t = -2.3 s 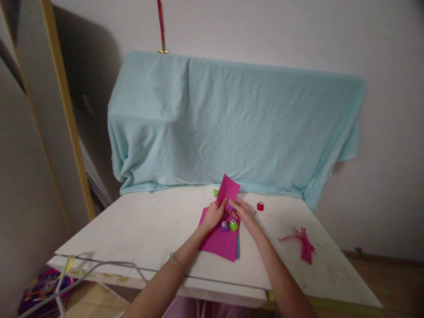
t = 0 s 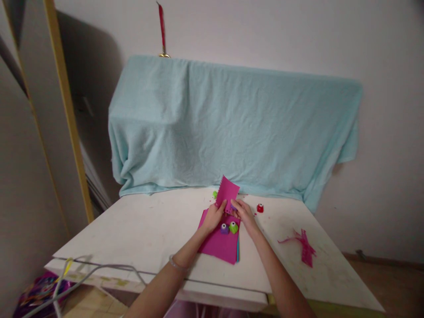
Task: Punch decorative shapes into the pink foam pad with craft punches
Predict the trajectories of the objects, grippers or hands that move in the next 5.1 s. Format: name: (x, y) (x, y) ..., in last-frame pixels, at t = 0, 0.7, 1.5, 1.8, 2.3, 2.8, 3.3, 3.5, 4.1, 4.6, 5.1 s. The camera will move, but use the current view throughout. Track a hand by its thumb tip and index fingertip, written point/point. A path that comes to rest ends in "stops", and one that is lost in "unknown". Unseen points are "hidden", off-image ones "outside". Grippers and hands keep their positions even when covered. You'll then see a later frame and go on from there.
small pink foam sheet with punched edges: (227, 193) (226, 194) (217, 191) (217, 191) (218, 192) (218, 192) (218, 191) (218, 191) (217, 191) (218, 190) (217, 187)
light purple craft punch: (233, 208) (237, 207) (251, 202) (251, 202) (249, 203) (250, 203) (252, 201) (251, 201) (250, 201) stops
right hand: (232, 201)/(233, 207) (238, 198)/(236, 206) (250, 199)/(249, 203) (251, 198)/(249, 203) (251, 193)/(246, 206) (252, 193)/(249, 206) (256, 195)/(250, 201) (255, 195)/(248, 201) (254, 196)/(249, 200) (251, 195)/(247, 200) (250, 195)/(246, 200)

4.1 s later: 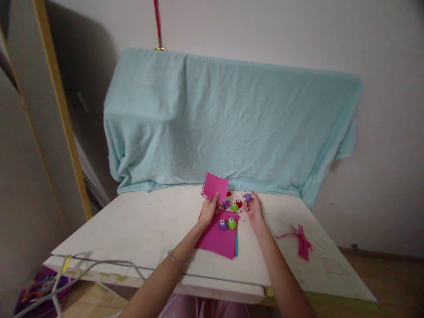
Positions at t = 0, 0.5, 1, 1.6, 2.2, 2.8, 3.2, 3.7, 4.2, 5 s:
small pink foam sheet with punched edges: (215, 188) (216, 187) (216, 184) (216, 185) (221, 186) (225, 183) (225, 181) (221, 181) (226, 186) (227, 186)
light purple craft punch: (248, 198) (246, 198) (246, 198) (244, 197) (239, 195) (239, 196) (236, 197) (234, 198) stops
left hand: (218, 194)/(220, 209) (220, 194)/(218, 210) (220, 194)/(221, 208) (223, 198)/(225, 209) (224, 202)/(227, 211) (221, 196)/(225, 208) (224, 196)/(224, 201) (221, 195)/(222, 202) (224, 197)/(222, 203) (227, 198)/(226, 206)
right hand: (252, 192)/(247, 197) (250, 192)/(246, 197) (248, 191)/(244, 197) (246, 191)/(244, 197) (241, 192)/(241, 194) (242, 192)/(240, 193) (238, 194)/(237, 194) (237, 194)/(234, 198) (236, 194)/(235, 201) (236, 195)/(234, 203)

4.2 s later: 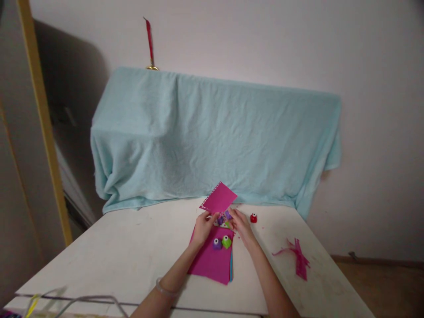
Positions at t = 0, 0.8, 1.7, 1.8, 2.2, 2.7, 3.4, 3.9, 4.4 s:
left hand: (218, 213)/(216, 219) (220, 213)/(220, 221) (222, 214)/(224, 223) (222, 214)/(224, 222) (221, 214)/(223, 223) (222, 214)/(224, 222) (222, 215)/(224, 225) (223, 214)/(226, 224) (223, 215)/(223, 227)

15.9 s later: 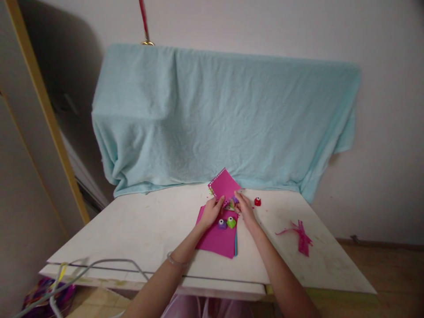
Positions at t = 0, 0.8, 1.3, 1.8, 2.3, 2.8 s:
small pink foam sheet with punched edges: (225, 185) (217, 184) (219, 187) (224, 189) (223, 189) (209, 183)
left hand: (224, 197)/(223, 209) (218, 195)/(221, 206) (219, 195)/(221, 206) (220, 195)/(223, 208) (218, 193)/(223, 208) (212, 190)/(215, 201)
right hand: (236, 193)/(234, 200) (246, 191)/(241, 201) (247, 190)/(242, 203) (246, 189)/(243, 202) (243, 191)/(243, 200) (244, 193)/(245, 196)

